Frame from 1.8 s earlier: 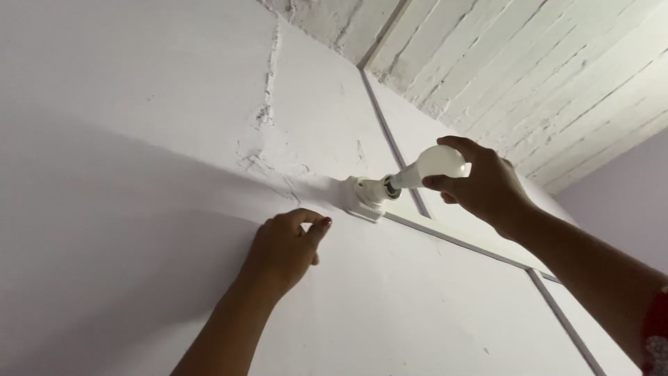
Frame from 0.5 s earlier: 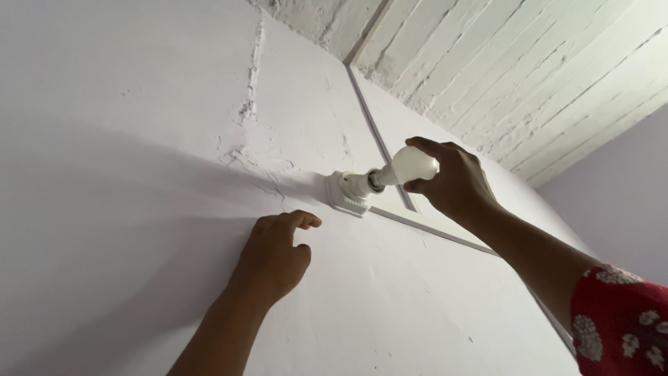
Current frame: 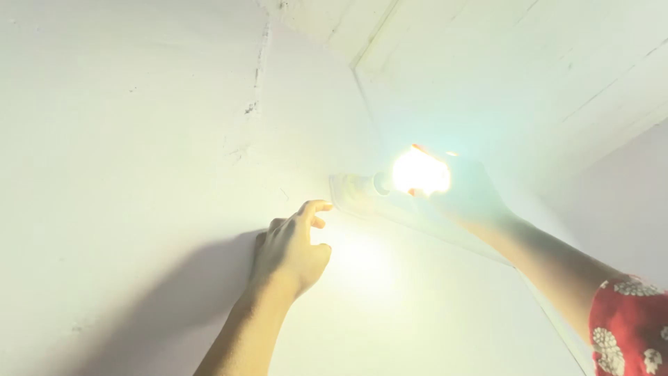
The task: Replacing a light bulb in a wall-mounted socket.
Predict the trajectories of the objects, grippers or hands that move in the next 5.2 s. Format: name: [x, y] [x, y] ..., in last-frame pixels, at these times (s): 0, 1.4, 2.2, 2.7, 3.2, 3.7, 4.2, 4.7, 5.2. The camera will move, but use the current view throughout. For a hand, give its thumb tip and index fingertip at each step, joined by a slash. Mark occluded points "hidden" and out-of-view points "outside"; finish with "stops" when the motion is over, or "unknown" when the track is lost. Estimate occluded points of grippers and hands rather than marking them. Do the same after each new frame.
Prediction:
left hand: [317, 248]/[322, 205] [325, 254]/[331, 209] [326, 243]/[326, 196] [333, 248]/[324, 193] [332, 248]/[324, 192] [330, 240]/[329, 185] [330, 237]/[327, 183] [332, 237]/[323, 186] [332, 240]/[308, 176]

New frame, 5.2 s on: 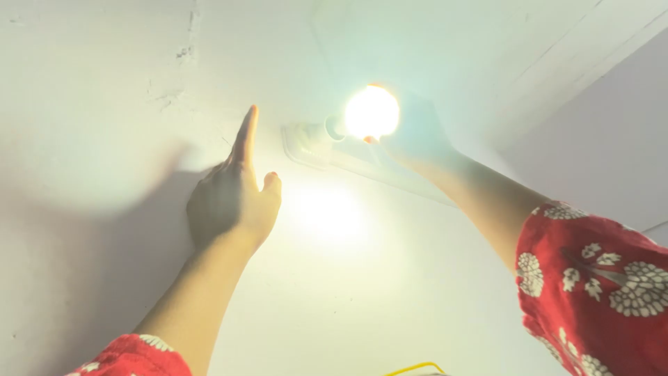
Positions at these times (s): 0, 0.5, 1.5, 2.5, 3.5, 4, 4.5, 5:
white LED light bulb: [368, 115] [365, 117] [359, 116] [366, 117] [369, 139] [343, 195] [303, 222] [330, 212]
left hand: [274, 180]/[247, 109] [267, 162]/[256, 117] [252, 155]/[251, 132] [254, 152]/[254, 130] [269, 159]/[255, 126] [379, 210]/[334, 152] [330, 234]/[307, 184] [364, 246]/[330, 149]
right hand: [370, 136]/[373, 86] [366, 144]/[372, 91] [357, 138]/[365, 89] [369, 136]/[372, 90] [357, 143]/[365, 116] [330, 137]/[354, 160] [329, 148]/[350, 164] [327, 208]/[337, 170]

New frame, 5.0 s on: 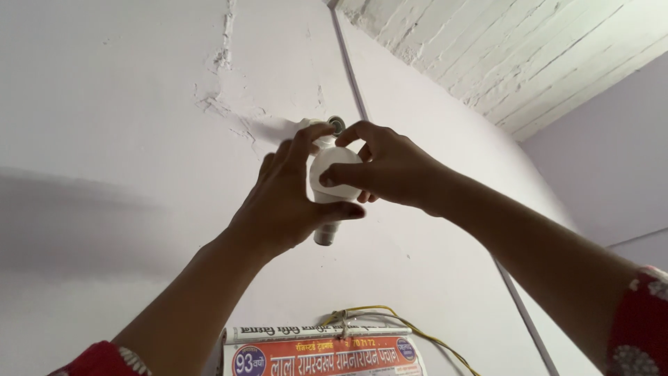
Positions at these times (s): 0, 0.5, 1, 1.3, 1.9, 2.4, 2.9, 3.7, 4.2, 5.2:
white LED light bulb: [333, 186] [315, 230] outside outside outside outside outside outside outside outside
left hand: [363, 218]/[336, 126] [330, 208]/[317, 196] outside outside outside outside outside outside outside outside
right hand: [330, 182]/[343, 146] [363, 186]/[367, 198] outside outside outside outside outside outside outside outside

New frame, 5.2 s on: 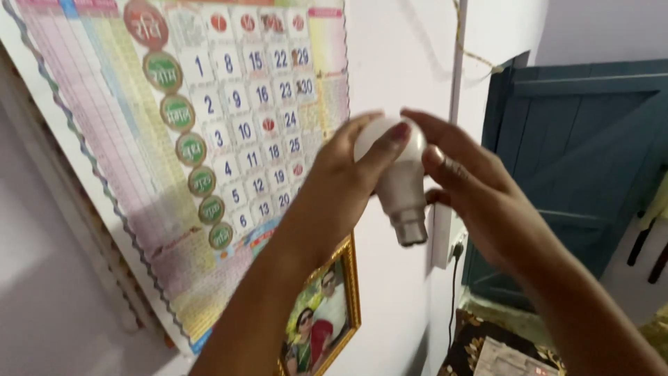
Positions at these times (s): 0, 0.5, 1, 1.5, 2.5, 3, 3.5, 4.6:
white LED light bulb: [396, 169] [351, 208] [343, 207] [341, 211] [355, 204] [361, 205] [368, 216] [366, 208]
left hand: [397, 124]/[392, 122] [358, 158]/[360, 161] [342, 181]/[351, 169] [318, 210]/[349, 160] [337, 229]/[345, 138] [365, 203]/[370, 158] [407, 193]/[383, 167] [399, 205]/[372, 151]
right hand: [431, 152]/[410, 119] [376, 177]/[353, 137] [356, 158]/[340, 150] [367, 154]/[349, 146] [388, 160]/[390, 151] [382, 162]/[359, 142] [387, 156]/[375, 149] [397, 184]/[370, 141]

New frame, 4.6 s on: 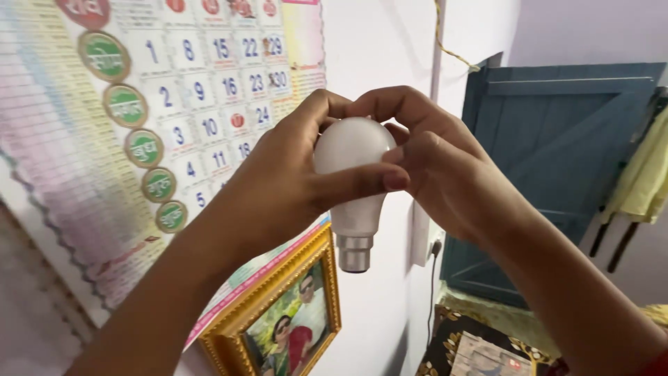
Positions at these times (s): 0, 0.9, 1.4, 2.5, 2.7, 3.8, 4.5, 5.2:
white LED light bulb: [355, 183] [365, 177] [357, 173] [344, 169] [344, 172] [355, 177] [377, 180] [383, 193]
left hand: [394, 176]/[362, 120] [398, 147]/[368, 109] [349, 94]/[378, 95] [366, 158]/[359, 110] [376, 170]/[368, 129] [402, 144]/[372, 126] [373, 140]/[345, 83] [395, 242]/[378, 157]
right hand: [392, 151]/[360, 108] [373, 111]/[365, 101] [372, 92]/[353, 106] [380, 129]/[356, 140] [377, 132]/[356, 141] [501, 103]/[471, 168] [372, 177]/[388, 135] [406, 138]/[400, 154]

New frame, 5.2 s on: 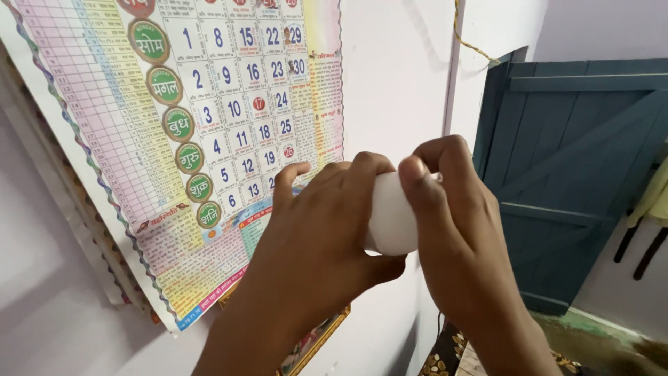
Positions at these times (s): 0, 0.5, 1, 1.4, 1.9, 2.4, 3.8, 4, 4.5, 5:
white LED light bulb: [392, 214] [399, 232] [399, 234] [406, 233] [414, 220] [416, 228] [379, 220] [378, 224] [374, 231] [377, 215]
left hand: [405, 264]/[388, 177] [402, 286]/[393, 204] [404, 287]/[397, 200] [409, 288]/[401, 200] [424, 260]/[409, 162] [431, 282]/[399, 189] [408, 264]/[379, 159] [403, 265]/[371, 176] [396, 278]/[370, 190] [406, 264]/[375, 176]
right hand: [417, 159]/[411, 173] [392, 197]/[409, 189] [404, 197]/[415, 190] [403, 203]/[411, 190] [392, 206]/[421, 179] [388, 225]/[416, 184] [397, 183]/[374, 175] [407, 174]/[373, 187] [405, 179]/[371, 196] [409, 171]/[380, 180]

